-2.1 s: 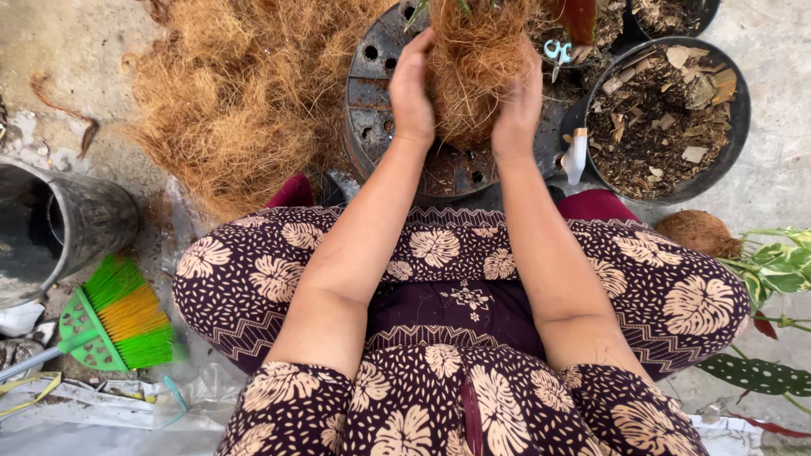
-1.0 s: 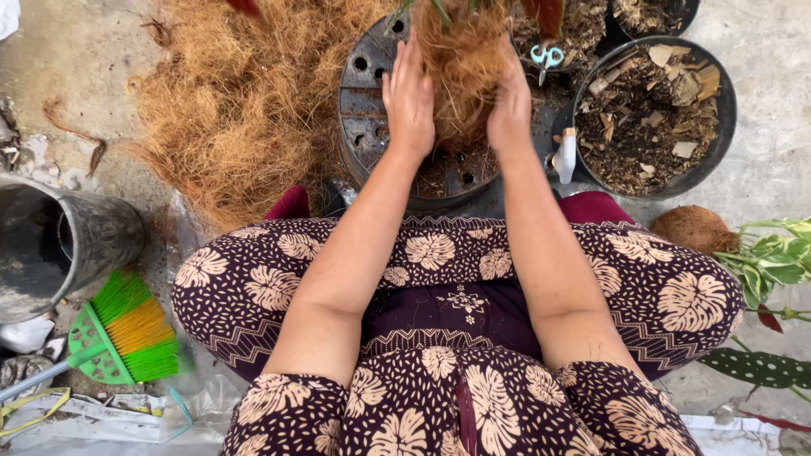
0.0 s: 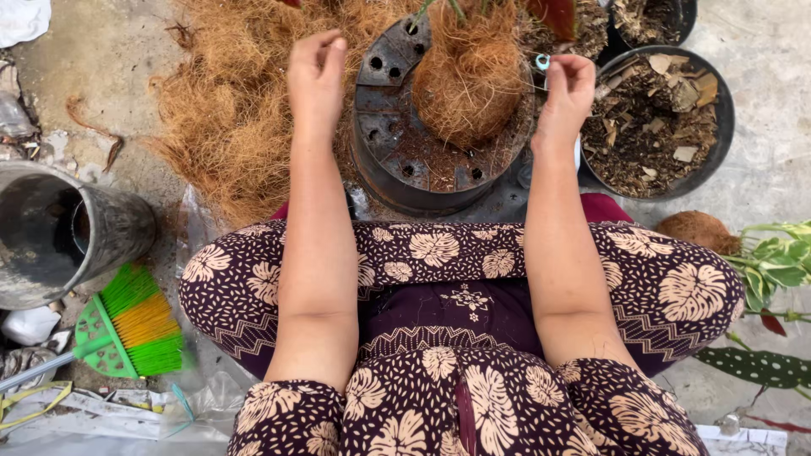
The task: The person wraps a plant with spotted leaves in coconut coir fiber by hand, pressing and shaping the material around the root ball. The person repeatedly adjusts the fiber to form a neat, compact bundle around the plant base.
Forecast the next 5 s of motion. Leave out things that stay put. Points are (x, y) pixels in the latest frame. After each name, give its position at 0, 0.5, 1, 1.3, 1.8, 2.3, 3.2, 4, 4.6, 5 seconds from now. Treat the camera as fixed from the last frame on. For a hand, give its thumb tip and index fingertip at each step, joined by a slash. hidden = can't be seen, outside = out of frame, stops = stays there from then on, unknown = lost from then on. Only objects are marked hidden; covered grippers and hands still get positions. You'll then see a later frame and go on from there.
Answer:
left hand: (344, 45)/(338, 35) (418, 104)/(400, 60) (425, 106)/(398, 65) (431, 107)/(414, 67) (430, 106)/(412, 72) (427, 108)/(412, 74) (428, 107)/(413, 71) (420, 116)/(409, 78) (485, 101)/(438, 18) (489, 88)/(435, 44)
right hand: (554, 57)/(557, 59) (408, 160)/(407, 155) (382, 271)/(344, 279) (379, 254)/(355, 260) (382, 265)/(360, 277) (374, 266)/(365, 275) (375, 265)/(371, 271) (368, 270)/(350, 274) (541, 90)/(533, 75) (520, 92)/(511, 80)

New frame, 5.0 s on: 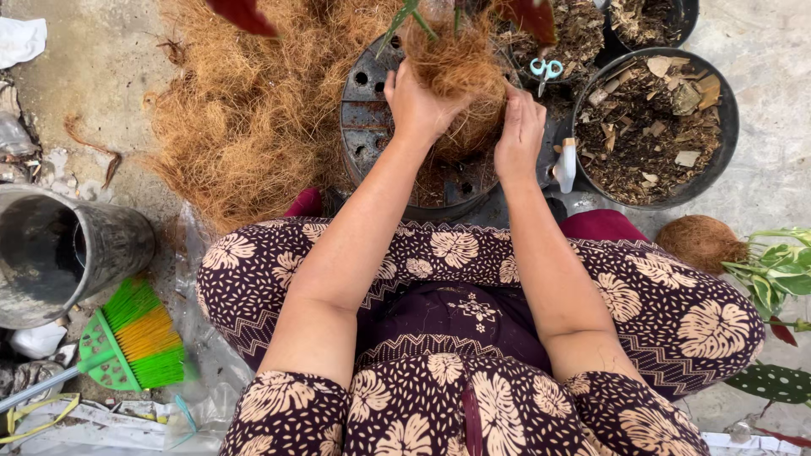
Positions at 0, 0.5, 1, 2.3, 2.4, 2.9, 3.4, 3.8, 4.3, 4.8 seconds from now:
spotted-leaf plant with coir-wrapped root ball: (461, 104) (410, 122) (369, 128) (411, 155) (416, 151) (420, 152) (431, 135) (428, 138) (432, 138) (432, 124)
left hand: (484, 93)/(428, 49) (402, 83)/(394, 60) (355, 72)/(348, 51) (418, 133)/(408, 96) (419, 131)/(408, 93) (424, 131)/(402, 93) (455, 115)/(413, 88) (454, 141)/(431, 58) (455, 115)/(438, 81) (418, 77)/(421, 56)
right hand: (514, 97)/(506, 84) (511, 95)/(514, 55) (441, 198)/(440, 196) (532, 105)/(526, 122) (521, 99)/(520, 116) (496, 97)/(496, 114) (466, 120)/(456, 98) (475, 115)/(461, 97) (459, 135)/(441, 146) (408, 188)/(404, 208)

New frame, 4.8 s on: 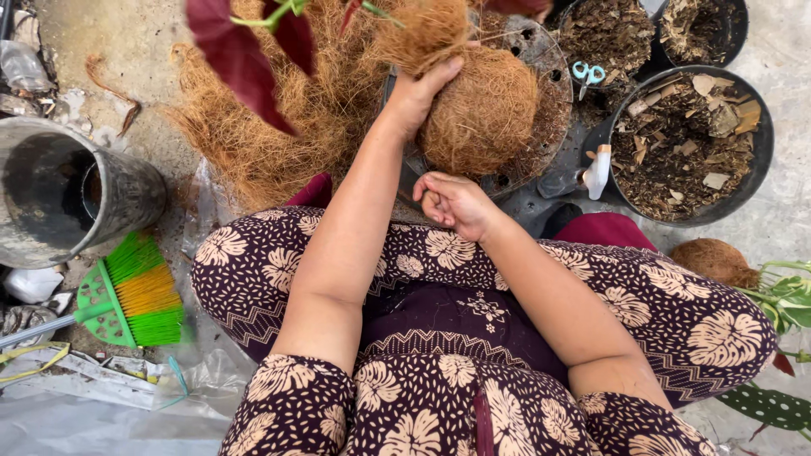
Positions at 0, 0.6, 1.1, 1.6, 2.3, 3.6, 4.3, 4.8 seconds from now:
spotted-leaf plant with coir-wrapped root ball: (476, 111) (464, 136) (467, 133) (467, 131) (474, 108) (471, 137) (482, 116) (473, 102)
left hand: (462, 64)/(464, 44) (460, 117)/(466, 74) (492, 116)/(471, 81) (488, 125)/(476, 73) (445, 63)/(463, 43) (498, 132)/(473, 79) (482, 94)/(462, 73) (449, 55)/(465, 31)
right hand: (430, 176)/(423, 196) (533, 110)/(529, 132) (512, 107)/(509, 94) (508, 106)/(502, 108) (466, 143)/(459, 117) (521, 97)/(509, 110) (470, 144)/(442, 148) (456, 155)/(449, 168)

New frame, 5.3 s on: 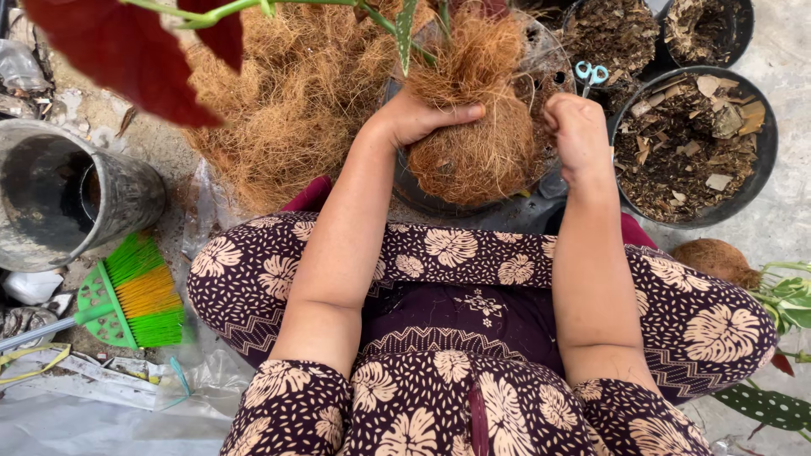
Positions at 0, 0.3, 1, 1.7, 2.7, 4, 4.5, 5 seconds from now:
spotted-leaf plant with coir-wrapped root ball: (470, 144) (467, 134) (462, 134) (478, 124) (492, 117) (479, 124) (497, 92) (477, 118)
left hand: (479, 122)/(452, 66) (462, 85)/(474, 73) (475, 89)/(451, 69) (496, 111)/(479, 58) (473, 75)/(497, 57) (507, 101)/(500, 68) (466, 52)/(471, 47) (453, 68)/(471, 49)
right hand: (556, 107)/(556, 128) (537, 101)/(532, 127) (514, 99)/(520, 114) (512, 82)/(520, 96) (482, 138)/(472, 155) (520, 81)/(518, 87) (497, 148)/(483, 165) (516, 122)/(519, 126)

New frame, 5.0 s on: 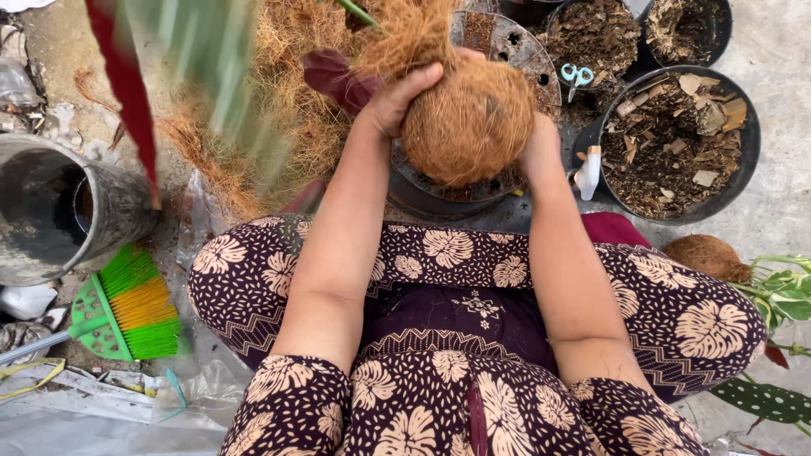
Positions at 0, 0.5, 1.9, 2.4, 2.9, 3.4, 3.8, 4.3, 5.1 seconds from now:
spotted-leaf plant with coir-wrapped root ball: (466, 122) (469, 146) (455, 143) (474, 141) (448, 127) (437, 130) (424, 145) (415, 145) (428, 146)
left hand: (441, 73)/(459, 54) (460, 101)/(463, 77) (453, 125)/(471, 87) (459, 112)/(452, 86) (468, 112)/(442, 83) (427, 98)/(425, 81) (423, 121)/(430, 90) (409, 107)/(408, 86) (435, 113)/(422, 88)
right hand: (506, 125)/(510, 129) (512, 94)/(513, 109) (519, 90)/(520, 102) (502, 84)/(502, 88) (487, 84)/(475, 78) (503, 85)/(510, 96) (453, 108)/(449, 85) (425, 119)/(437, 70) (448, 97)/(443, 72)

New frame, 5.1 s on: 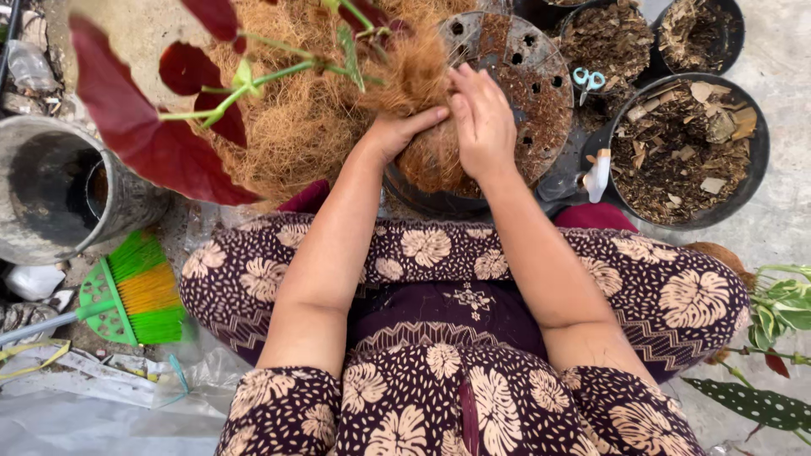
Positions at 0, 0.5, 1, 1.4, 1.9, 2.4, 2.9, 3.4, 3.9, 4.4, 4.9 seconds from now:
spotted-leaf plant with coir-wrapped root ball: (438, 144) (449, 128) (460, 125) (487, 143) (495, 126) (499, 146) (507, 141) (517, 147) (498, 126) (492, 133) (514, 127)
left hand: (446, 112)/(434, 87) (425, 109)/(381, 86) (387, 112)/(408, 85) (438, 103)/(449, 85) (441, 88)/(459, 71) (437, 89)/(474, 90) (453, 84)/(479, 87) (473, 106)/(474, 92) (458, 91)/(460, 68) (439, 91)/(455, 85) (463, 92)/(476, 75)
right hand: (460, 96)/(456, 71) (476, 87)/(473, 63) (549, 66)/(505, 56) (552, 107)/(526, 83) (563, 100)/(552, 81) (550, 94)/(532, 81) (569, 101)/(549, 81) (571, 104)/(543, 91) (562, 94)/(553, 74) (552, 100)/(530, 76) (602, 97)/(583, 75)

